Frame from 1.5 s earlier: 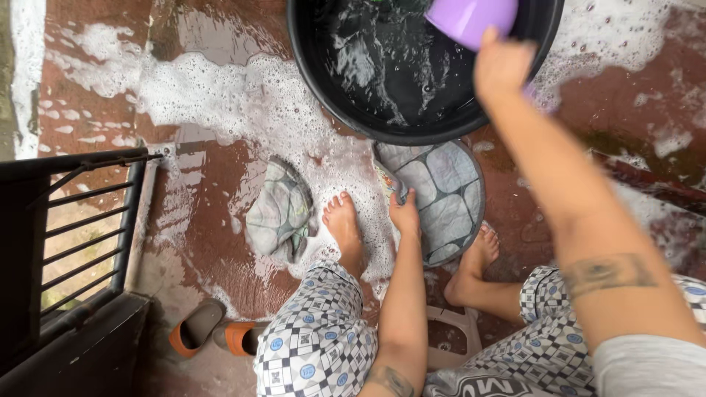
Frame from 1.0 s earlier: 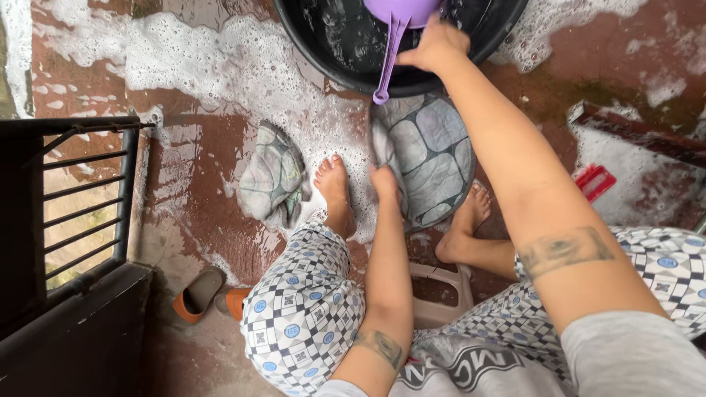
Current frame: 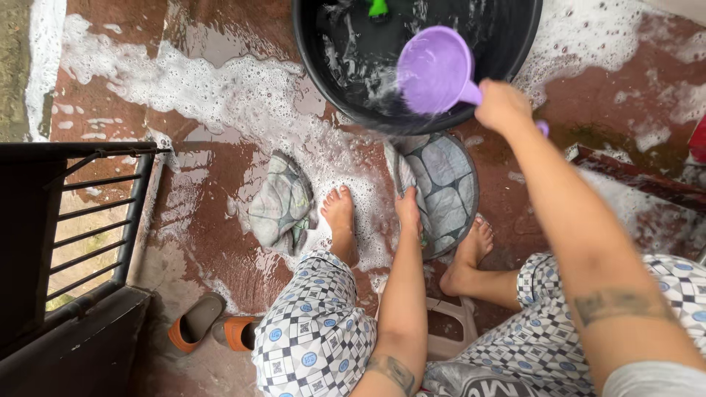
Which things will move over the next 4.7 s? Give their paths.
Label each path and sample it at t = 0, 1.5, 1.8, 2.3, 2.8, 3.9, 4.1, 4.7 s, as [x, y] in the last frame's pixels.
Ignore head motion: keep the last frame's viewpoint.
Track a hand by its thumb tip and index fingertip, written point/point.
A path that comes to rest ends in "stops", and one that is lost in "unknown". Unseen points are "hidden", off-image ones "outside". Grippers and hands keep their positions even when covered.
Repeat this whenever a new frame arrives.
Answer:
purple plastic water dipper: [441, 73] [506, 139] [486, 142] [534, 168] [535, 164] [646, 390] stops
round stone-pattern mat with green floral back: [435, 194] [466, 179] [448, 204] [450, 206] [446, 181] [439, 204] [448, 213] [434, 234]
left hand: [415, 183]/[412, 188] [424, 169]/[407, 161] [427, 171]/[409, 169] [428, 169]/[426, 161] [434, 185]/[407, 185] [436, 180]/[431, 172] [433, 196]/[439, 190] [403, 218]/[415, 207]
right hand: [486, 108]/[484, 97] [438, 177]/[448, 170] [436, 169]/[446, 163] [436, 161]/[446, 164] [491, 152]/[486, 149] [469, 217]/[473, 206] [497, 220]/[459, 208] [470, 217]/[447, 210]

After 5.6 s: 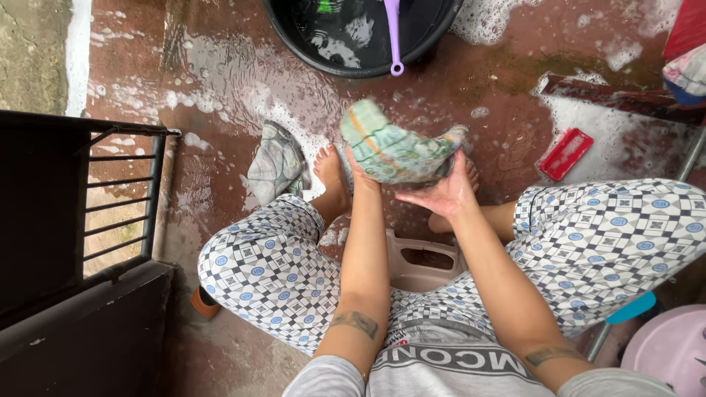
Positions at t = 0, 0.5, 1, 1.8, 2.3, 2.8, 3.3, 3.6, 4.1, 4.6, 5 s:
round stone-pattern mat with green floral back: [397, 150] [405, 149] [420, 136] [423, 102] [407, 125] [437, 110] [432, 118] [430, 134] [434, 153] stops
left hand: [354, 130]/[370, 117] [371, 130]/[388, 115] [360, 102]/[369, 95] [452, 79]/[442, 74] [448, 96]/[440, 97] [381, 84]/[395, 85] [358, 95]/[372, 82] [443, 87]/[439, 93] [461, 129]/[458, 118] [463, 139]/[457, 132] [455, 138]/[459, 127]
right hand: [464, 145]/[418, 162] [441, 129]/[409, 131] [465, 110]/[469, 94] [354, 163]/[353, 158] [358, 163]/[353, 158] [470, 78]/[456, 65] [478, 68]/[462, 63] [414, 178]/[401, 168] [366, 194]/[361, 189] [360, 175]/[358, 170] [363, 173]/[359, 167]

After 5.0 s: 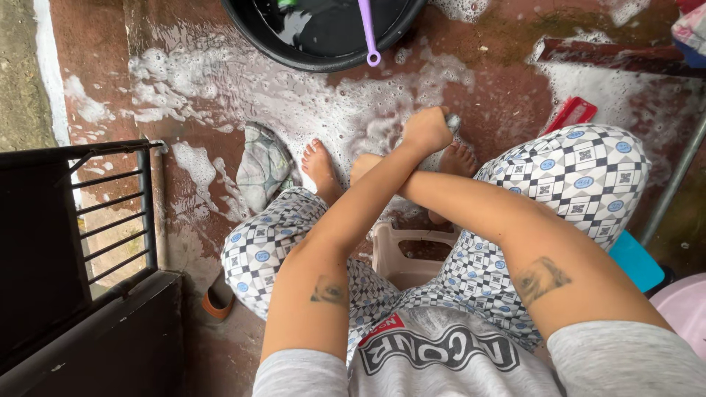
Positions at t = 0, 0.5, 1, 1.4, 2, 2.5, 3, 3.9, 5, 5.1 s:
purple plastic water dipper: [365, 13] [365, 13] [365, 13] [365, 13] [365, 13] [365, 13] [365, 13] [365, 13] outside outside
round stone-pattern mat with green floral back: [425, 149] [385, 128] [430, 97] [390, 105] [405, 117] [391, 170] [417, 142] [527, 86] stops
round stone-pattern mat with green floral back: [264, 165] [264, 165] [264, 165] [264, 165] [264, 165] [264, 165] [264, 165] [248, 163] [303, 104] [284, 85]
left hand: [443, 132]/[448, 120] [411, 81]/[393, 78] [365, 124]/[358, 94] [369, 126]/[343, 78] [350, 71]/[354, 76] [431, 121]/[423, 112] [434, 116]/[439, 103] [273, 146]/[266, 129] [320, 115]/[330, 105] [348, 115]/[352, 108]
right hand: [354, 174]/[350, 169] [382, 171]/[372, 167] [486, 42]/[451, 63] [447, 45]/[396, 77] [420, 88]/[432, 68] [348, 215]/[344, 207] [347, 164]/[345, 153] [335, 127]/[334, 122] outside outside

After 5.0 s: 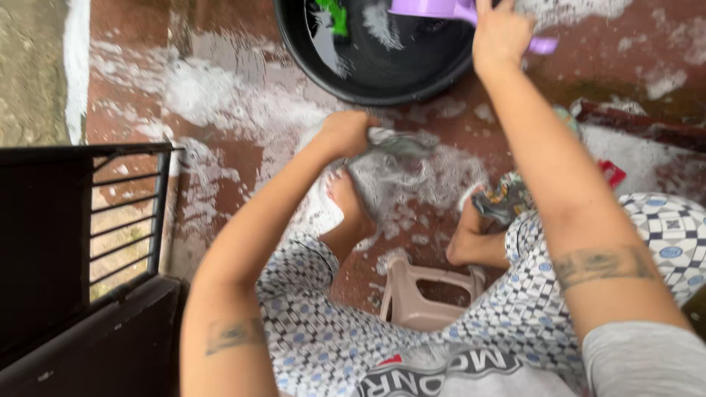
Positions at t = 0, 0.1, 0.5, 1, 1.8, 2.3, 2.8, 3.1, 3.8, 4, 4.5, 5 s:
purple plastic water dipper: [439, 9] [443, 5] [450, 60] [470, 76] [459, 81] [475, 59] [516, 47] [472, 61] [453, 79] [468, 80] [463, 78] [448, 57]
round stone-pattern mat with green floral back: [375, 146] [356, 121] [409, 149] [409, 155] [405, 150] [430, 154] [476, 144] [515, 143] [466, 140] stops
red scrub brush: [610, 173] [610, 173] [610, 173] [610, 173] [610, 173] [610, 173] [610, 173] [610, 173] [610, 173] [610, 173] [610, 173] [642, 176]
left hand: [368, 139]/[378, 131] [394, 143]/[398, 136] [442, 179]/[435, 165] [441, 170]/[437, 160] [450, 124]/[451, 123] [483, 167]/[477, 173] [466, 144]/[455, 146] [487, 132]/[468, 136] [446, 136]/[454, 133] [450, 140]/[452, 135] [449, 150]/[459, 151] [453, 184]/[451, 158]
right hand: [485, 23]/[489, 10] [491, 22]/[490, 5] [452, 98]/[476, 88] [451, 128]/[476, 110] [453, 143]/[466, 131] [478, 110]/[480, 111] [513, 58]/[524, 53] [497, 69]/[523, 59] [460, 143]/[469, 143] [454, 164]/[469, 145] [452, 155]/[463, 149] [615, 178]/[643, 193]

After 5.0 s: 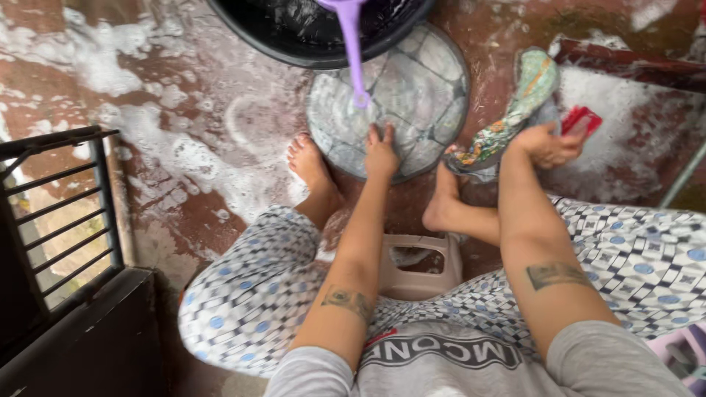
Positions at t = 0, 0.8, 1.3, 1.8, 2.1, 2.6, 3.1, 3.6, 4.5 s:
red scrub brush: [578, 124] [578, 75] [400, 148] [377, 119] [385, 104] [385, 86] [378, 96] [379, 114] [414, 54]
left hand: [394, 151]/[390, 124] [389, 151]/[361, 119] [386, 160]/[353, 125] [386, 157]/[355, 122] [392, 160]/[355, 122] [392, 163]/[354, 127] stops
right hand: [553, 125]/[580, 137] [555, 71]/[606, 80] [401, 173]/[388, 150] [396, 112]/[407, 99] [416, 84]/[433, 89] [407, 89]/[420, 77] [398, 107]/[410, 99] [403, 118]/[416, 100] [407, 101]/[419, 89]

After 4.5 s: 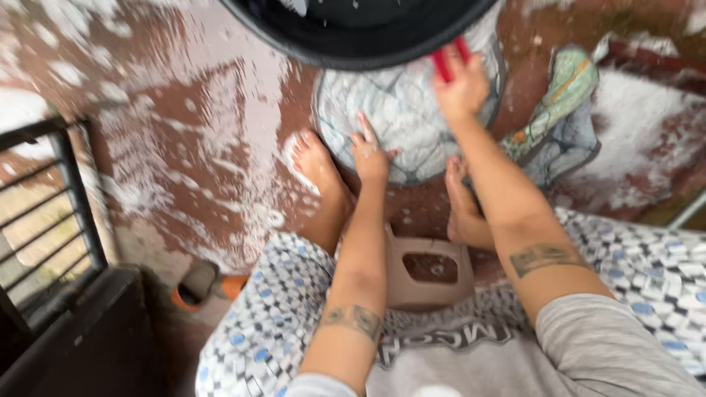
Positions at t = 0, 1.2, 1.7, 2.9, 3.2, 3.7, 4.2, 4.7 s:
round stone-pattern mat with green floral back: [404, 108] [399, 112] [458, 255] [386, 271] [394, 246] [355, 228] [356, 217] [373, 208]
red scrub brush: [450, 60] [530, 196] stops
left hand: [398, 153]/[357, 115] [401, 154]/[405, 151] [415, 164]/[429, 161] [382, 161]/[360, 128] [349, 181]/[356, 156] [309, 146]/[308, 134] [285, 150]/[307, 110] [262, 172]/[285, 138]
right hand: [417, 87]/[431, 73] [453, 151]/[461, 129] [438, 169]/[520, 110] [442, 134]/[402, 116] [433, 139]/[368, 123] [378, 158]/[355, 158] [413, 132]/[363, 132] [429, 132]/[401, 112]

